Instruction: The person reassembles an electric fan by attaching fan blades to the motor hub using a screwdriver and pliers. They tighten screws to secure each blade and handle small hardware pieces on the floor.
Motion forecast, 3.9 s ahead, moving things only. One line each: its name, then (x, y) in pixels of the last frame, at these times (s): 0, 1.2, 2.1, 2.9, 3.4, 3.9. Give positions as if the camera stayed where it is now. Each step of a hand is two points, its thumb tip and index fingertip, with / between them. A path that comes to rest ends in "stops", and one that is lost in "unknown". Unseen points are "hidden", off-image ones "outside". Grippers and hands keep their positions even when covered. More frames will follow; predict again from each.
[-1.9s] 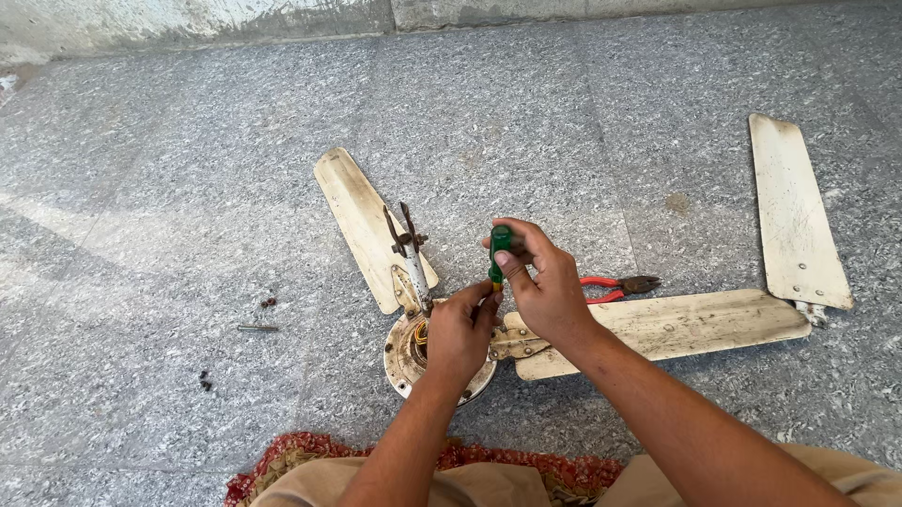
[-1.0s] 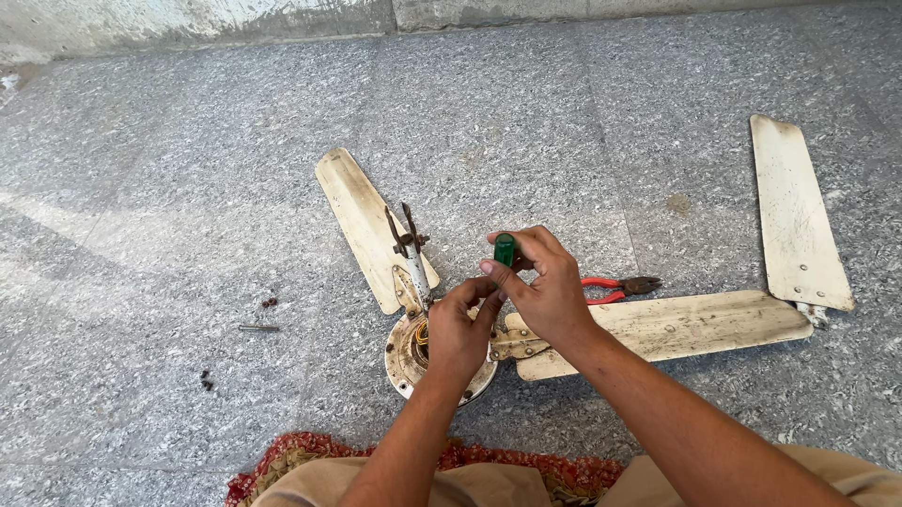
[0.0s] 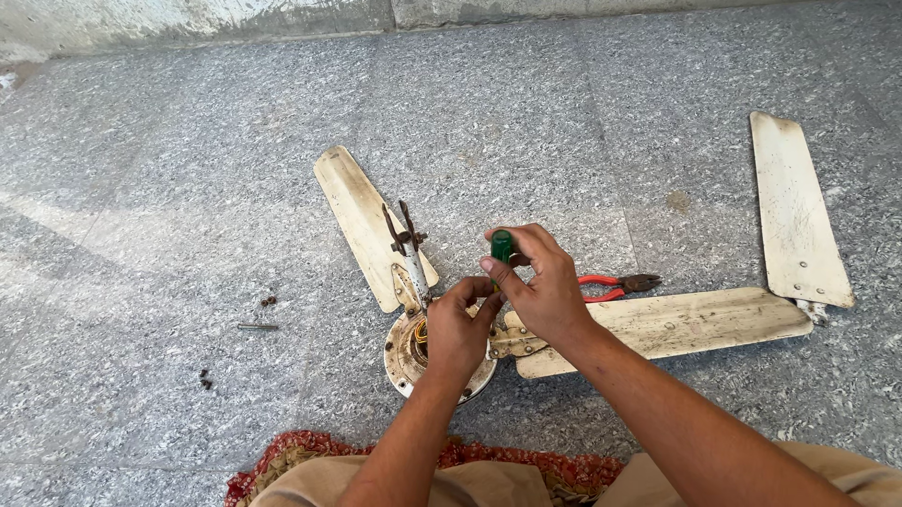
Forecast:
green-handled screwdriver: (500, 258) (489, 265) (495, 262) (498, 260) (501, 267) (536, 248)
right hand: (485, 261)/(488, 237) (491, 258)/(486, 234) (488, 260)/(493, 238) (482, 262)/(485, 237) (499, 253)/(497, 221) (562, 215)/(574, 198)

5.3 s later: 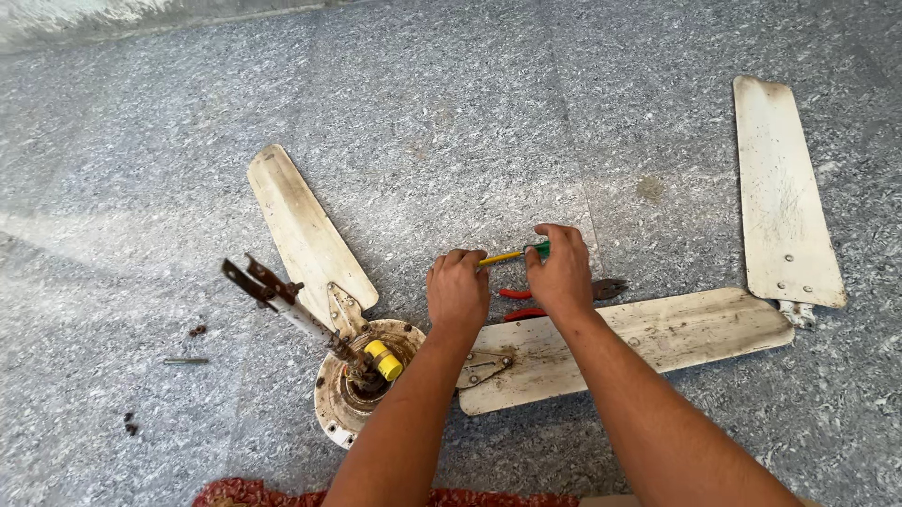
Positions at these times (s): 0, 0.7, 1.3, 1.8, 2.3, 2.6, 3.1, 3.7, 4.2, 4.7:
green-handled screwdriver: (513, 255) (531, 267) stops
left hand: (484, 273)/(482, 256) (408, 364)/(393, 378) (401, 354)/(391, 332) (402, 349)/(407, 347) stops
right hand: (531, 251)/(539, 233) (445, 354)/(452, 348) (454, 372)/(461, 366) (453, 377)/(452, 364) (452, 372)/(458, 365) (452, 370)/(461, 362) (455, 372)/(453, 363) (450, 373)/(454, 365) (452, 375)/(447, 365) (459, 375)/(449, 364)

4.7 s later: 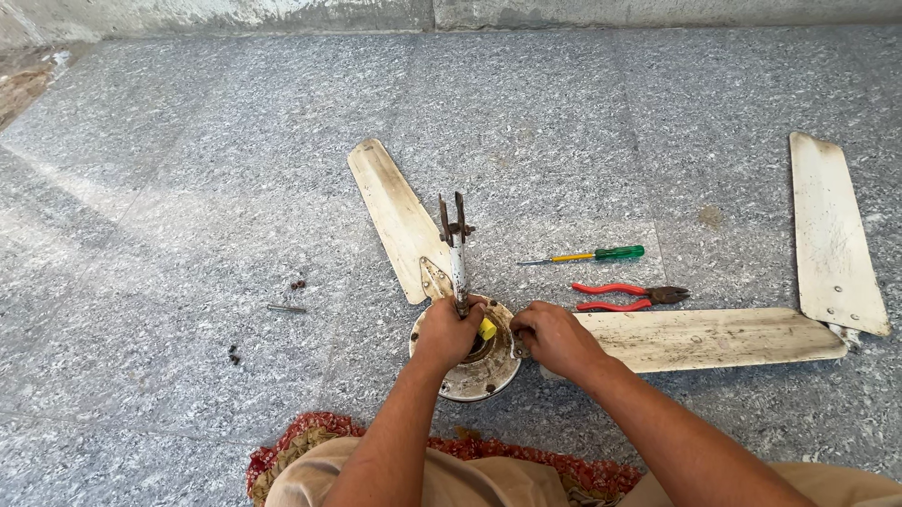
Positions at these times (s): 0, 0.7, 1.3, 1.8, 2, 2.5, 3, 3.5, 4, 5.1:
left hand: (480, 306)/(479, 310) (482, 307)/(481, 311) (482, 308)/(480, 312) (484, 307)/(483, 308) (483, 308)/(481, 310) (482, 309)/(480, 312) (482, 309)/(480, 311) (478, 321)/(445, 293) (498, 322)/(494, 320) (501, 299)/(502, 290)
right hand: (525, 337)/(516, 327) (523, 336)/(516, 330) (522, 334)/(526, 332) (522, 332)/(512, 329) (521, 334)/(525, 332) (519, 333)/(521, 332) (517, 334)/(524, 333) (519, 325)/(519, 321) (522, 301)/(516, 290) (512, 291)/(507, 279)

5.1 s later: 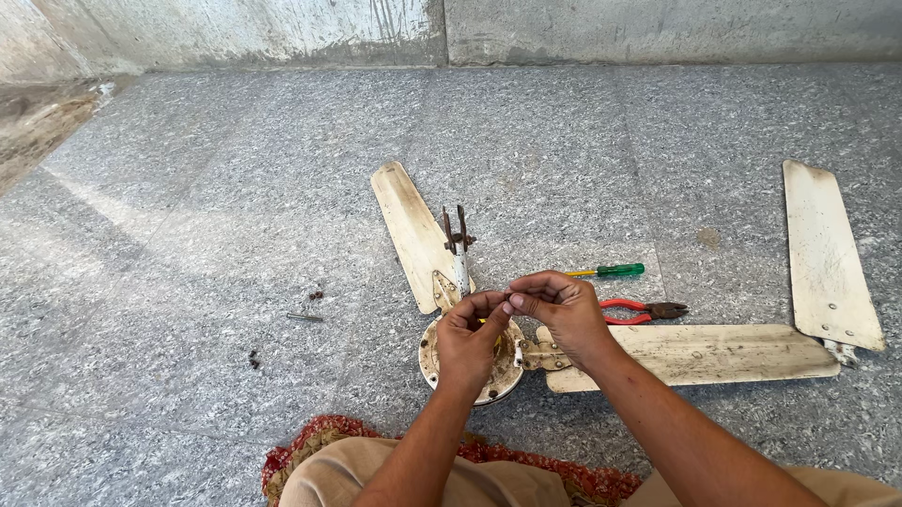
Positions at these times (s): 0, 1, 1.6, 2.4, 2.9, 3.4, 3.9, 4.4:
small dark screw: (507, 297) (467, 283) (299, 317) (265, 348) (273, 338) (273, 337) hidden hidden
left hand: (507, 308)/(508, 299) (462, 296)/(463, 284) (295, 328)/(296, 315) (258, 354)/(258, 351) (267, 345)/(264, 342) (272, 347)/(265, 340) (271, 335)/(248, 323) (309, 299)/(275, 277)
right hand: (517, 300)/(513, 289) (481, 289)/(472, 281) (319, 309)/(302, 313) (279, 349)/(273, 348) (281, 342)/(276, 329) (280, 341)/(275, 332) (278, 333)/(275, 304) (315, 299)/(302, 268)

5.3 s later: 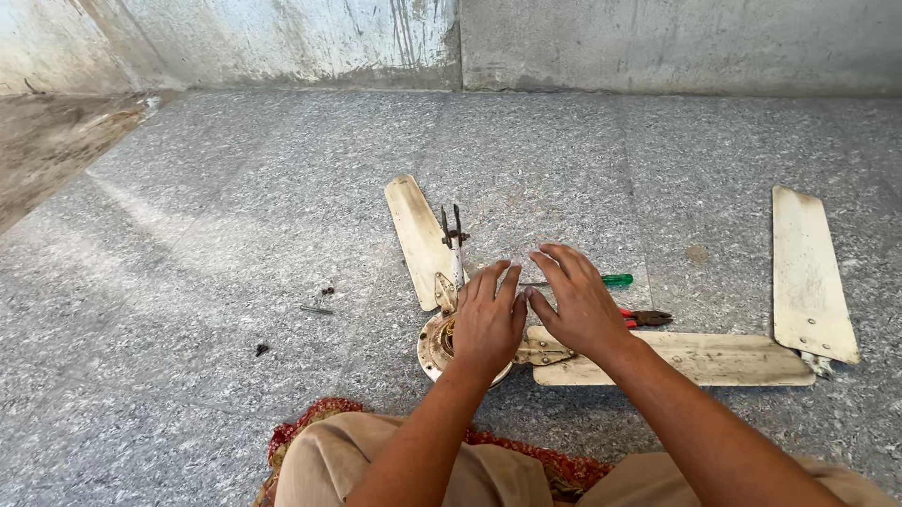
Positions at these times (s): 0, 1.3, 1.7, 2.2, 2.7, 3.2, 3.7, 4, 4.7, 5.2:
cream fan blade: (668, 359) (672, 360) (653, 344) (632, 314) (612, 292) (598, 279) (585, 287) (574, 288) (569, 283) (603, 242)
left hand: (522, 299)/(514, 268) (534, 350)/(524, 313) (538, 321)/(493, 276) (517, 305)/(521, 311) (510, 294)/(509, 273) (511, 296)/(526, 275) (479, 294)/(500, 277) (473, 294)/(493, 276) (501, 246)/(511, 265) (528, 284)/(499, 264)
right hand: (530, 292)/(533, 253) (567, 389)/(535, 311) (557, 365)/(531, 280) (532, 336)/(526, 245) (551, 288)/(552, 274) (552, 297)/(522, 276) (557, 329)/(539, 256) (571, 330)/(569, 244) (584, 267)/(588, 263) (638, 218)/(641, 214)

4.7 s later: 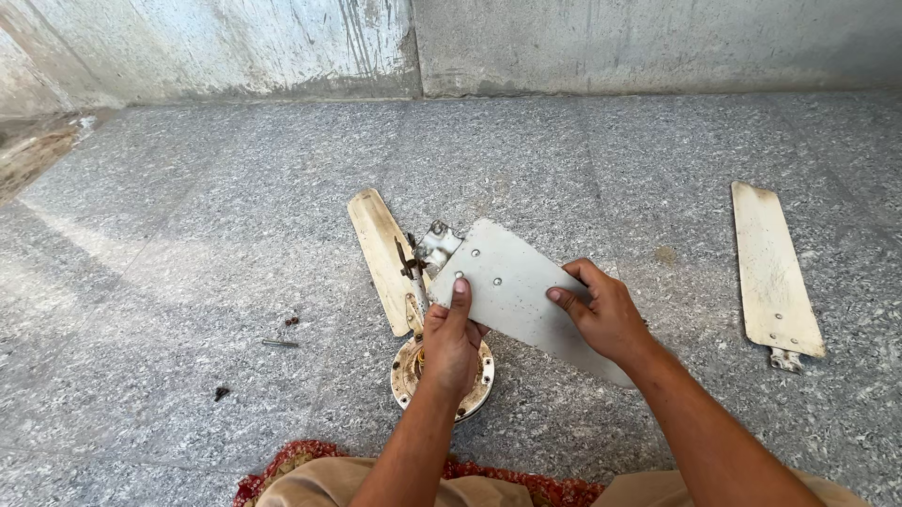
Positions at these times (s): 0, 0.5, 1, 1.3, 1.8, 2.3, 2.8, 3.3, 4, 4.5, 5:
cream fan blade: (536, 300) (571, 255) (540, 270) (541, 270) (600, 250) (632, 245) (641, 233) (642, 225) (687, 193) (743, 230) (756, 258)
left hand: (461, 274)/(473, 293) (490, 315)/(459, 295) (565, 370)/(544, 359) (496, 303)/(484, 294) (544, 285)/(539, 274) (522, 268)/(520, 265) (579, 230)/(579, 228) (623, 226)/(613, 218) (678, 218)/(645, 206) (729, 265)/(717, 239) (737, 289)/(732, 266)
right hand: (549, 291)/(552, 287) (600, 238)/(602, 233) (606, 248)/(610, 239) (617, 250)/(626, 236) (639, 248)/(660, 224) (696, 242)/(700, 236) (700, 252)/(704, 249) (730, 271)/(741, 274) (760, 266)/(764, 267) (738, 287)/(735, 283) (744, 314)/(731, 303)

